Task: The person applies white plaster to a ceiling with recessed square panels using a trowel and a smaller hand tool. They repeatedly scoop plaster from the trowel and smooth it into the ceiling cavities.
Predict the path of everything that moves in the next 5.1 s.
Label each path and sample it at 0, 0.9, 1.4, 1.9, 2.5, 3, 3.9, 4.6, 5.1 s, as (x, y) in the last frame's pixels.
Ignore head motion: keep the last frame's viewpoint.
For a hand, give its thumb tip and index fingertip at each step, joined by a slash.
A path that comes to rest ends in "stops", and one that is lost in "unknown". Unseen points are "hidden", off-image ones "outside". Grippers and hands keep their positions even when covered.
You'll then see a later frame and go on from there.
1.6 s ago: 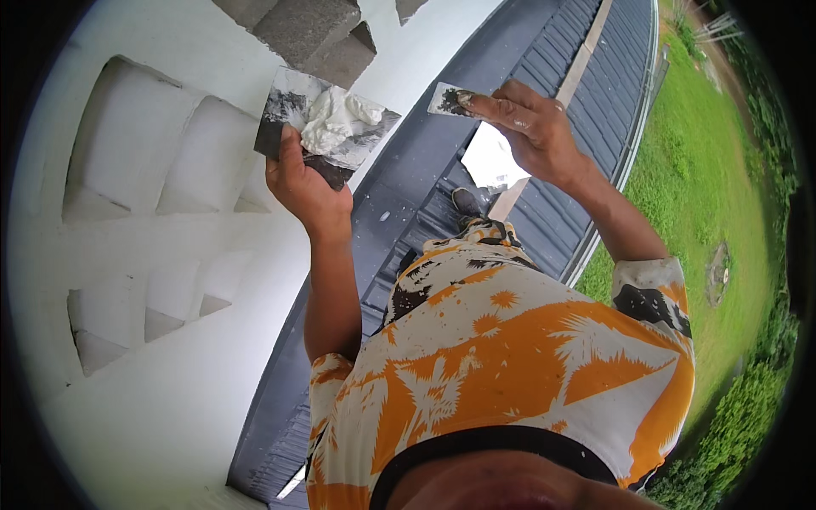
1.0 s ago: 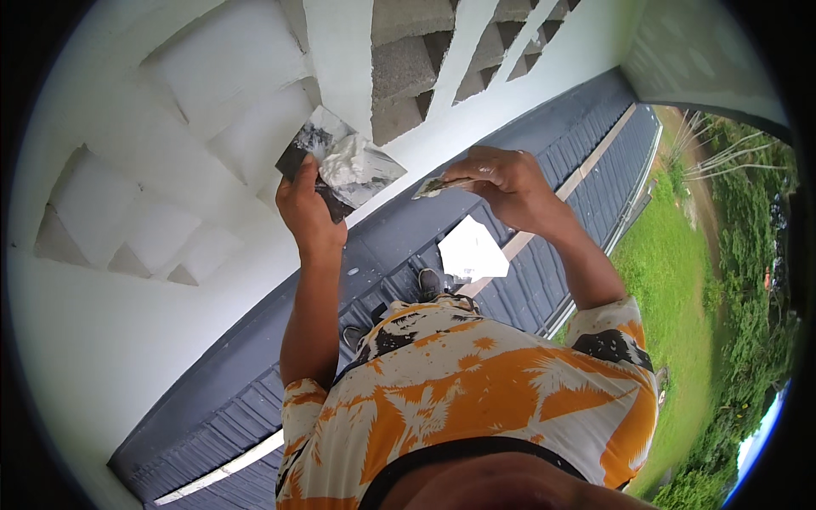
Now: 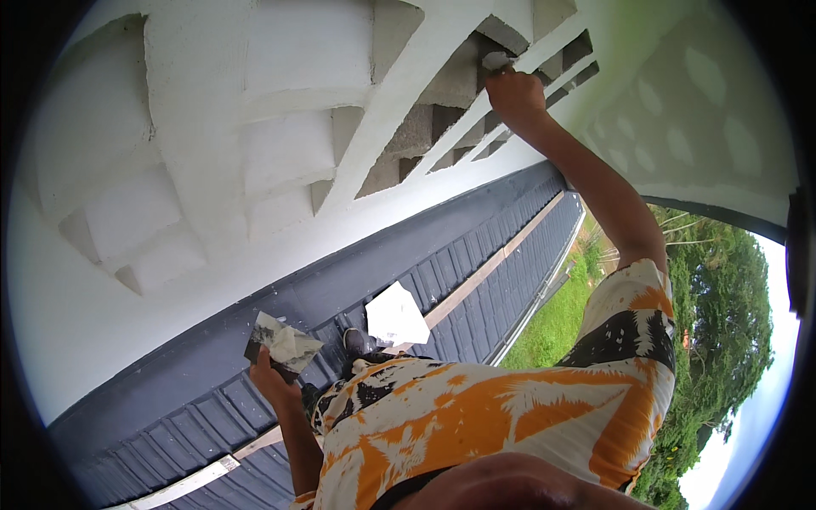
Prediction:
wide metal trowel plate with plaster: (282, 346) (291, 347) (292, 349) (291, 344) (289, 345) (281, 346) (274, 341) (266, 344) (322, 239)
small putty knife: (497, 65) (499, 52) (495, 45) (498, 46) (492, 53) (490, 51) (489, 58) (478, 87) (438, 207)
left hand: (263, 346)/(267, 340) (272, 351)/(277, 345) (273, 353)/(276, 347) (272, 349)/(275, 343) (268, 347)/(272, 340) (260, 347)/(264, 340) (252, 342)/(256, 330) (242, 347)/(245, 334) (291, 237)/(302, 220)
right hand: (499, 87)/(500, 89) (506, 67)/(505, 59) (498, 65)/(499, 56) (504, 65)/(507, 55) (488, 84)/(489, 85) (490, 73)/(490, 61) (475, 83)/(474, 80) (472, 117)/(470, 115) (459, 229)/(441, 203)

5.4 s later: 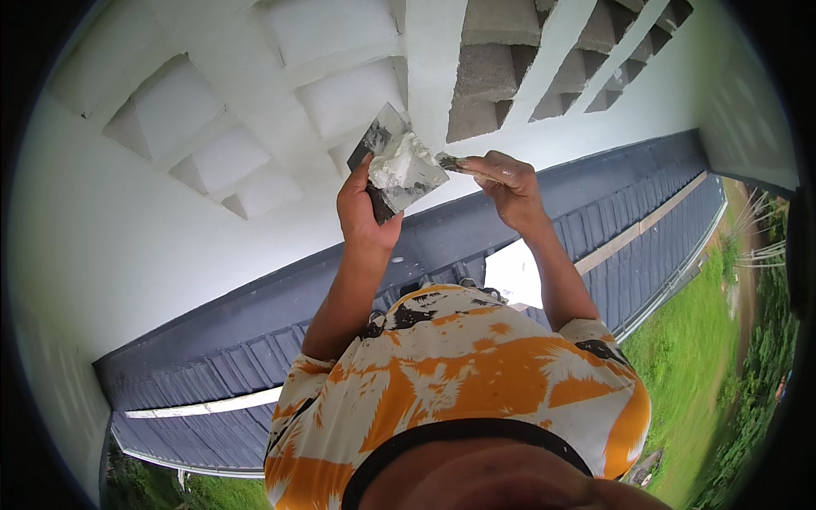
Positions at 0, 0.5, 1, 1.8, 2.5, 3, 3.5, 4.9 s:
wide metal trowel plate with plaster: (396, 163) (379, 160) (331, 201) (311, 274) (355, 270) (351, 273) (350, 285) (363, 275)
small putty knife: (460, 166) (468, 158) (529, 79) (542, 26) (542, 28) (537, 26) (532, 19) (552, 15)
left hand: (365, 158)/(379, 143) (359, 145)/(366, 139) (301, 194)/(311, 185) (290, 271)/(300, 263) (332, 267)/(340, 258) (327, 266)/(334, 258) (328, 283)/(334, 272) (339, 272)/(347, 259)
right hand: (478, 182)/(460, 161) (511, 178)/(477, 159) (544, 100)/(537, 76) (541, 51)/(544, 53) (538, 59)/(540, 58) (525, 53)/(525, 57) (533, 48)/(531, 46) (557, 44)/(554, 23)

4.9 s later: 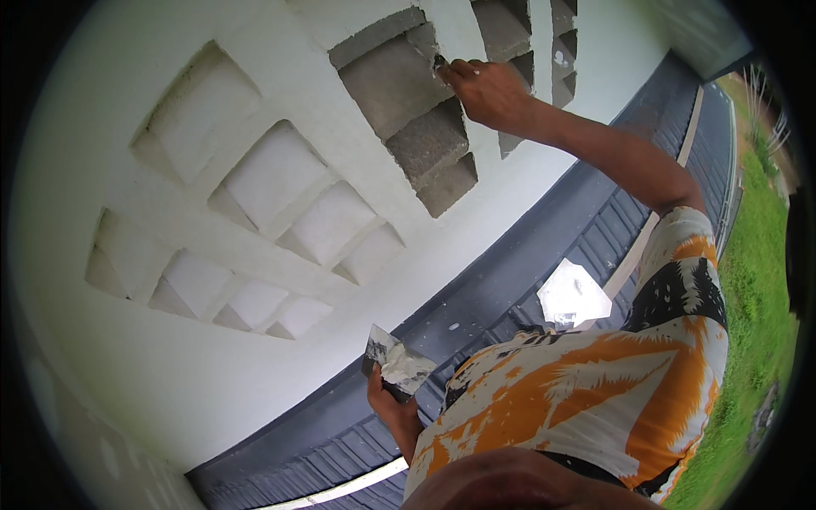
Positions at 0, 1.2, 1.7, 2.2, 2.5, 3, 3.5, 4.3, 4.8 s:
small putty knife: (440, 62) (415, 35) (440, 53) (441, 64) (460, 58) (428, 67) (410, 48) (439, 73) (430, 77)
right hand: (460, 87)/(447, 69) (416, 49)/(426, 37) (453, 63)/(454, 66) (461, 71)/(460, 74) (468, 69)/(473, 74) (433, 83)/(444, 82) (409, 63)/(421, 60) (443, 86)/(452, 84) (428, 92)/(438, 91)

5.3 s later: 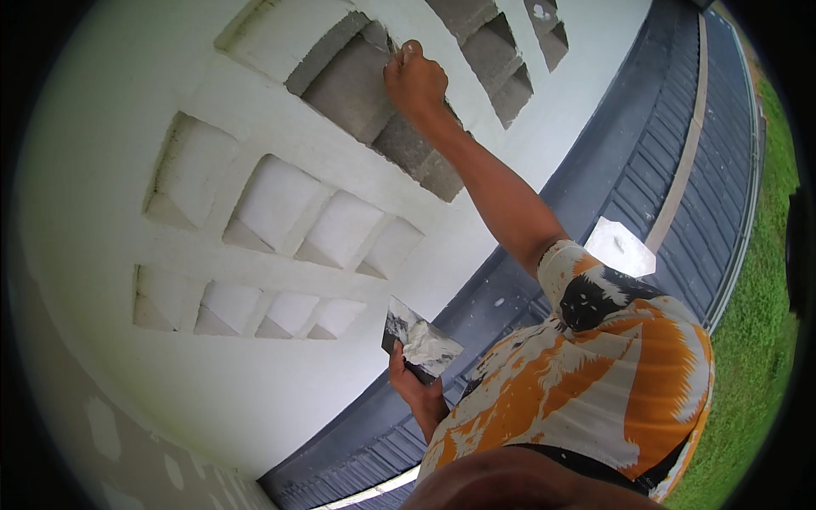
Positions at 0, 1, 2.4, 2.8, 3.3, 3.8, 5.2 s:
wide metal trowel plate with plaster: (420, 340) (423, 337) (396, 335) (379, 268) (349, 280) (400, 341) (396, 374)
small putty knife: (391, 46) (368, 50) (392, 148) (424, 230) (434, 222) (394, 44) (434, 67)
left hand: (395, 344)/(403, 326) (398, 341)/(405, 323) (371, 338)/(376, 317) (351, 284)/(353, 268) (331, 304)/(331, 292) (382, 353)/(385, 344) (380, 383)/(385, 374)
right hand: (391, 61)/(402, 55) (375, 68)/(387, 65) (412, 153)/(415, 156) (438, 220)/(440, 221) (442, 206)/(451, 206) (400, 50)/(411, 52) (438, 75)/(449, 78)

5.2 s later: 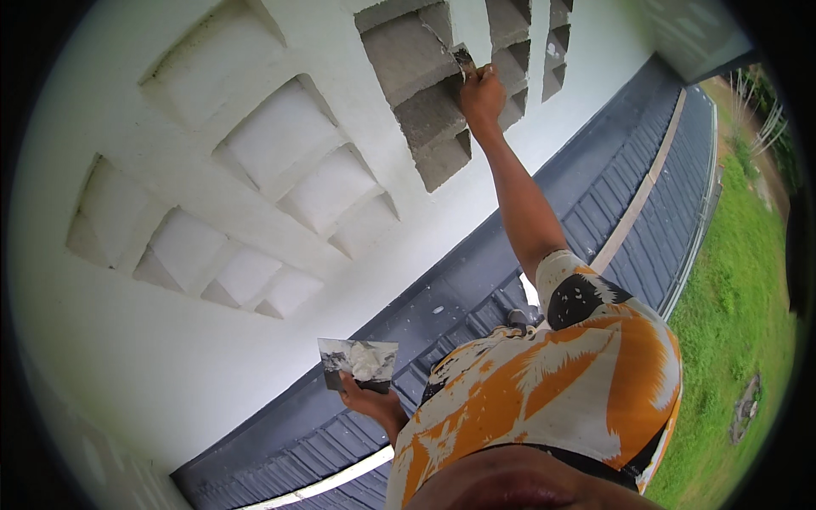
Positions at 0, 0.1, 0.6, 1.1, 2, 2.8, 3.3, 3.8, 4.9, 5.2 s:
wide metal trowel plate with plaster: (357, 363) (360, 365) (356, 361) (353, 354) (354, 357) (351, 360) (350, 356) (348, 357) (360, 312) (358, 317)
small putty knife: (465, 61) (461, 59) (449, 50) (418, 15) (433, 12) (424, 19) (426, 34) (459, 59) (427, 18) (446, 32)
left hand: (341, 372)/(343, 364) (343, 372)/(346, 363) (340, 373)/(345, 360) (338, 366)/(339, 351) (339, 370)/(338, 356) (334, 372)/(333, 356) (337, 370)/(333, 355) (332, 365)/(333, 349) (338, 314)/(342, 297) (338, 322)/(342, 303)
right hand: (467, 69)/(475, 75) (459, 69)/(468, 73) (446, 60)/(452, 62) (414, 28)/(424, 28) (430, 25)/(441, 27) (418, 33)/(427, 31) (420, 48)/(430, 49) (459, 69)/(465, 76) (422, 34)/(433, 36) (446, 45)/(453, 53)

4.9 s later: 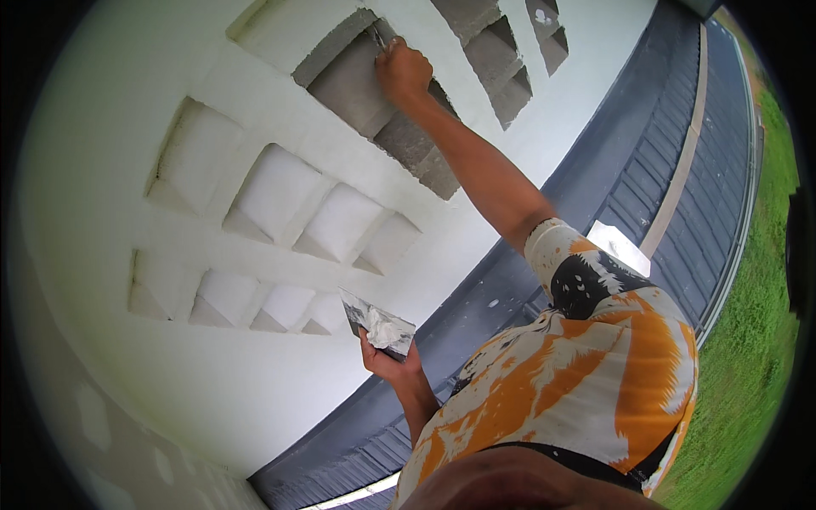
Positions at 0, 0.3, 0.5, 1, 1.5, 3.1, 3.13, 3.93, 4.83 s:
wide metal trowel plate with plaster: (379, 326) (379, 330) (382, 328) (381, 287) (348, 311) (373, 264) (369, 264) (359, 267) (360, 271)
small putty knife: (381, 38) (402, 47) (422, 72) (436, 241) (486, 252) (406, 264) (405, 267) (404, 219) (407, 248)
left hand: (359, 330)/(363, 315) (361, 336)/(364, 319) (364, 329)/(367, 315) (362, 292)/(367, 277) (330, 310)/(334, 294) (342, 262)/(347, 255) (343, 261)/(348, 255) (335, 284)/(332, 267) (337, 281)/(340, 274)
right hand: (382, 56)/(394, 53) (407, 60)/(418, 64) (427, 90)/(437, 97) (452, 234)/(446, 230) (502, 246)/(494, 245) (443, 251)/(420, 261) (440, 253)/(416, 263) (415, 209)/(421, 217) (437, 234)/(418, 240)

